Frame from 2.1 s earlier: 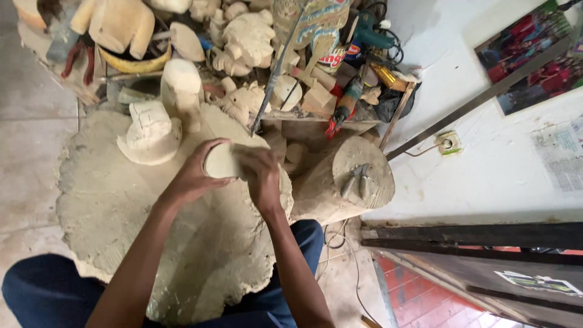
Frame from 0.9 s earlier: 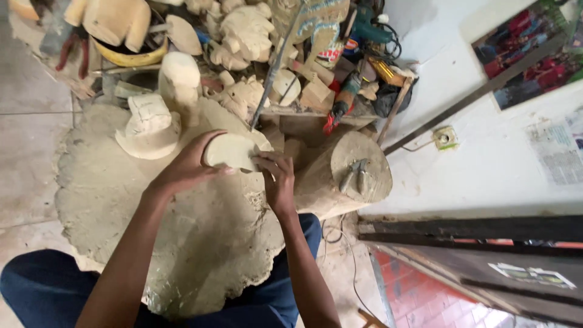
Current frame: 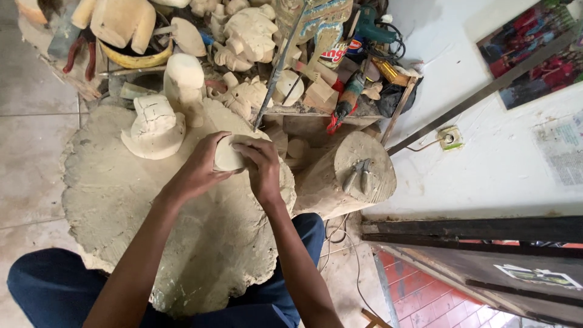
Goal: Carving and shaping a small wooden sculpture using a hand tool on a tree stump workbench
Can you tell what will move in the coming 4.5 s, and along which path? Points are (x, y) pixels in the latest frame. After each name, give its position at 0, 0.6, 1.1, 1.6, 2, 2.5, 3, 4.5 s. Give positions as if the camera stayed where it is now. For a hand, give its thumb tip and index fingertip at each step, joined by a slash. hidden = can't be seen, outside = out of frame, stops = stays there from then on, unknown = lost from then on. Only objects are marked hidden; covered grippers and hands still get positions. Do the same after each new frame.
small pale wooden figurine: (232, 153) (238, 148) (238, 147) (235, 148) (235, 149) (228, 158) (225, 170) (232, 169)
small folded piece of sandpaper: (236, 144) (248, 159) (256, 152) (256, 149) (256, 147) (258, 162) (249, 155) (251, 162)
left hand: (237, 174)/(231, 132) (234, 168)/(222, 129) (232, 168)/(220, 127) (232, 169)/(221, 127) (233, 170)/(217, 135) (235, 180)/(206, 150) (240, 182)/(216, 143) (238, 181)/(232, 142)
right hand: (242, 152)/(235, 146) (255, 164)/(247, 161) (261, 159)/(255, 154) (264, 155)/(258, 148) (261, 155)/(255, 148) (263, 167)/(257, 160) (254, 163)/(249, 154) (256, 166)/(249, 161)

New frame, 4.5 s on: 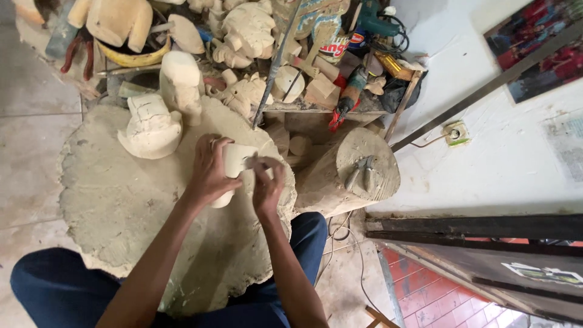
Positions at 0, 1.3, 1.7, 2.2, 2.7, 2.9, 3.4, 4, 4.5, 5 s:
small folded piece of sandpaper: (250, 161) (249, 161) (245, 166) (244, 159) (252, 148) (250, 144) (250, 146) (240, 153) (237, 152) (230, 164)
left hand: (237, 180)/(231, 141) (231, 176)/(217, 138) (236, 189)/(218, 145) (235, 187)/(219, 145) (228, 182)/(213, 140) (236, 181)/(226, 139) (236, 182)/(227, 140) (234, 181)/(223, 140) stops
right hand: (255, 165)/(248, 160) (256, 167)/(252, 162) (250, 170)/(244, 166) (248, 164)/(242, 160) (257, 155)/(252, 149) (256, 149)/(251, 144) (255, 151)/(250, 146) (244, 158)/(238, 156) (241, 156)/(237, 158) (234, 168)/(228, 167)

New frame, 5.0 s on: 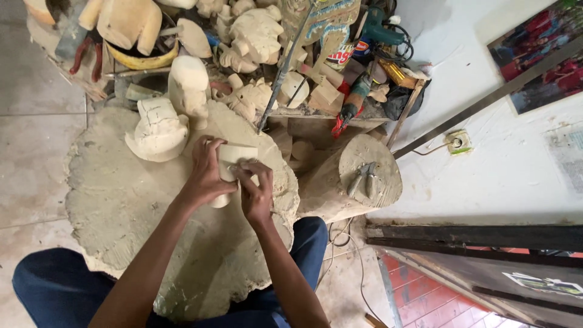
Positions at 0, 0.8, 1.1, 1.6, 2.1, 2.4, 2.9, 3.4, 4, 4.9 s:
small folded piece of sandpaper: (235, 169) (243, 166) (262, 158) (254, 153) (250, 155) (244, 157) (245, 161) (244, 158) (258, 157) (250, 158)
right hand: (239, 173)/(233, 171) (248, 171)/(244, 172) (267, 160)/(261, 160) (259, 161)/(255, 154) (258, 158)/(251, 156) (255, 161)/(247, 159) (254, 165)/(247, 163) (255, 162)/(247, 160) (265, 158)/(258, 158) (256, 158)/(250, 159)

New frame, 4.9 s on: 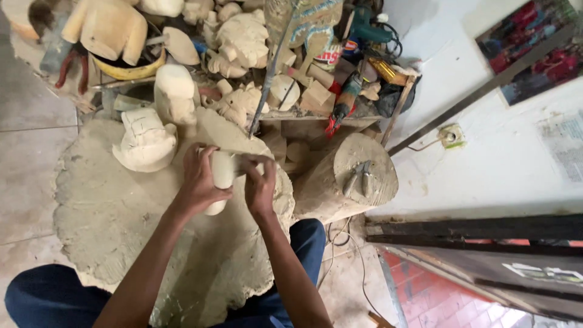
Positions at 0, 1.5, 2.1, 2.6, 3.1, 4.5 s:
small folded piece of sandpaper: (239, 163) (234, 178) (223, 192) (248, 178) (247, 172) (238, 184)
left hand: (228, 193)/(216, 151) (230, 206)/(223, 148) (223, 204)/(211, 150) (224, 204)/(200, 149) (219, 201)/(208, 145) (223, 206)/(220, 156)
right hand: (245, 163)/(239, 164) (240, 183)/(235, 180) (226, 195)/(221, 195) (251, 181)/(246, 178) (250, 174)/(246, 172) (240, 187)/(236, 186)

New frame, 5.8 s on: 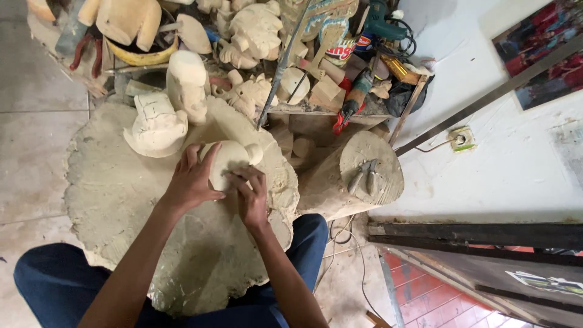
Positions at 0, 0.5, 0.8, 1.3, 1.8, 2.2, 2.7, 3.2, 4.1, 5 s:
small folded piece of sandpaper: (232, 174) (240, 171) (258, 165) (261, 165) (249, 162) (249, 163) (248, 152) (252, 151) (244, 158) (244, 154)
left hand: (223, 197)/(220, 144) (228, 196)/(219, 144) (237, 174)/(219, 144) (247, 171)/(225, 153) (238, 189)/(216, 157) (239, 191)/(216, 147) (237, 188)/(223, 141) (239, 187)/(232, 142) (239, 189)/(233, 143) (232, 151)/(222, 136)
right hand: (234, 180)/(229, 177) (242, 174)/(237, 175) (262, 169)/(257, 165) (264, 169)/(259, 165) (254, 167)/(249, 162) (256, 170)/(251, 164) (255, 157)/(249, 153) (258, 158)/(250, 153) (253, 164)/(246, 161) (250, 160)/(244, 157)

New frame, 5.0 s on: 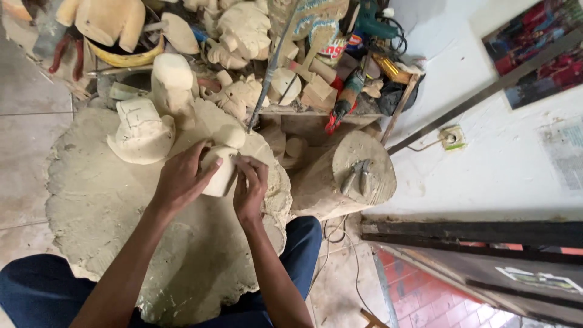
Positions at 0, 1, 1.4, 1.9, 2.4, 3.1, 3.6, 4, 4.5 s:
small pale wooden figurine: (222, 164) (217, 165) (220, 170) (212, 172) (216, 176) stops
small folded piece of sandpaper: (235, 159) (240, 159) (242, 161) (244, 164) (229, 166) (229, 168) (218, 179) (224, 167) (221, 180)
left hand: (222, 157)/(211, 141) (221, 174)/(204, 134) (228, 184)/(200, 140) (223, 139)/(200, 127) (226, 149)/(217, 130) (218, 148)/(217, 137) (222, 151)/(219, 139) stops
right hand: (241, 165)/(235, 162) (242, 164)/(238, 161) (248, 166)/(242, 162) (250, 169)/(244, 163) (234, 172)/(226, 170) (235, 173)/(225, 170) (223, 182)/(214, 181) (231, 173)/(224, 170) (230, 186)/(221, 186)

